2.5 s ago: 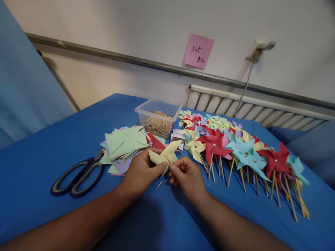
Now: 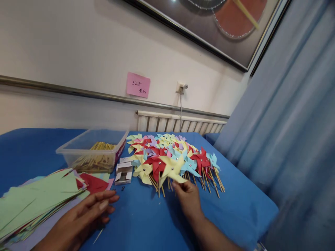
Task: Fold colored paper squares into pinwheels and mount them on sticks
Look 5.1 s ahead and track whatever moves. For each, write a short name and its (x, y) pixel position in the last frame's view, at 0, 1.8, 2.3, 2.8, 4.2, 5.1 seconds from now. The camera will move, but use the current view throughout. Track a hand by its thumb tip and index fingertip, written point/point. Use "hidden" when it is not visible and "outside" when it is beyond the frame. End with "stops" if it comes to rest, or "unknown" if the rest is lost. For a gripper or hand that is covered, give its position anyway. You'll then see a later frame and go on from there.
yellow paper pinwheel: (172, 168) (191, 179) (190, 180) (191, 183) (122, 227) (122, 215)
silver thumbtack: (172, 168) (191, 180) (190, 180) hidden (122, 227) hidden
left hand: (113, 202)/(114, 194) (127, 216)/(124, 214) (128, 216)/(124, 215) (126, 217)/(124, 216) (123, 225)/(116, 233) (127, 213)/(122, 217)
right hand: (170, 184)/(170, 185) (197, 180)/(201, 176) (193, 180)/(196, 172) (192, 183)/(193, 185) (122, 222)/(127, 224) (124, 210)/(129, 209)

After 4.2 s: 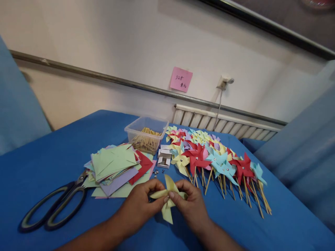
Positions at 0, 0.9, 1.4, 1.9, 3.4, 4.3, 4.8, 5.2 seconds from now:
yellow paper pinwheel: (168, 197) (167, 188) (155, 166) (163, 181) (167, 191) stops
silver thumbtack: (168, 197) hidden hidden (164, 180) (168, 191) (170, 188) (167, 192) (167, 192)
left hand: (170, 196)/(164, 200) (172, 188)/(166, 189) (158, 167)/(155, 167) (169, 182)/(166, 178) (169, 195)/(165, 192) (170, 193)/(167, 186) (171, 185)/(170, 190) (170, 188)/(170, 192)
right hand: (169, 194)/(171, 196) (172, 185)/(171, 185) (187, 172)/(183, 177) (173, 195)/(170, 189) (170, 189)/(172, 194) stops

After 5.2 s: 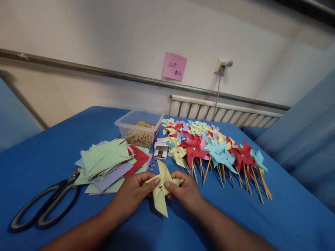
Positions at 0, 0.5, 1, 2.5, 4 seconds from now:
right hand: (164, 181)/(169, 186) (158, 189)/(165, 189) (166, 180)/(167, 186) (164, 182)/(167, 186) (164, 184)/(162, 185)

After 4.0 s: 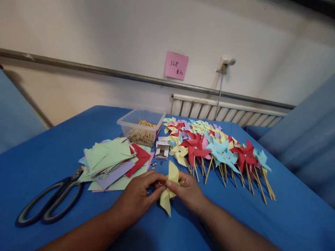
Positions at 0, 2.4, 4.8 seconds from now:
left hand: (166, 186)/(168, 186) (160, 175)/(161, 167) unknown

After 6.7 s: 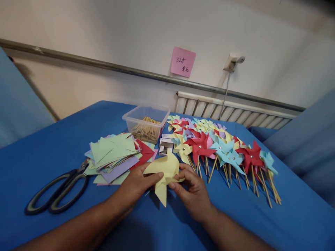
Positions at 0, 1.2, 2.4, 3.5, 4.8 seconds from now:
left hand: (166, 174)/(167, 165) (169, 177)/(169, 167) (169, 179)/(170, 171) (171, 181)/(174, 174) (172, 192)/(177, 176)
right hand: (169, 185)/(173, 185) (171, 183)/(165, 179) (170, 180)/(175, 188) (172, 178)/(171, 182) (175, 176)/(175, 180)

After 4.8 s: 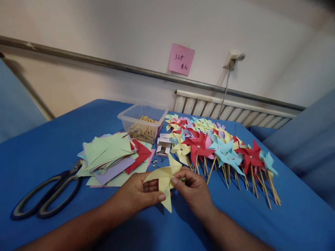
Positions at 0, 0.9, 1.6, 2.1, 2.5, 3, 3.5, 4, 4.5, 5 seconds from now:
yellow paper pinwheel: (165, 178) (162, 176) (165, 183) (158, 174) (159, 176) (160, 176) (165, 180) (167, 195) (166, 181) (156, 172)
left hand: (168, 196)/(174, 178) (169, 183)/(168, 175) (166, 180)/(165, 181) (164, 177)/(164, 175) (167, 182)/(162, 184) (171, 184)/(168, 194) (168, 184)/(162, 193) (169, 194)/(162, 198) (172, 179)/(173, 184) (157, 172)/(161, 172)
right hand: (172, 179)/(172, 182) (167, 185)/(170, 186) (178, 182)/(174, 179) (165, 187)/(162, 190) (171, 184)/(170, 190) (169, 186)/(169, 192) (169, 183)/(175, 172) (163, 190)/(167, 177) (169, 176)/(174, 168) (162, 200)/(162, 185)

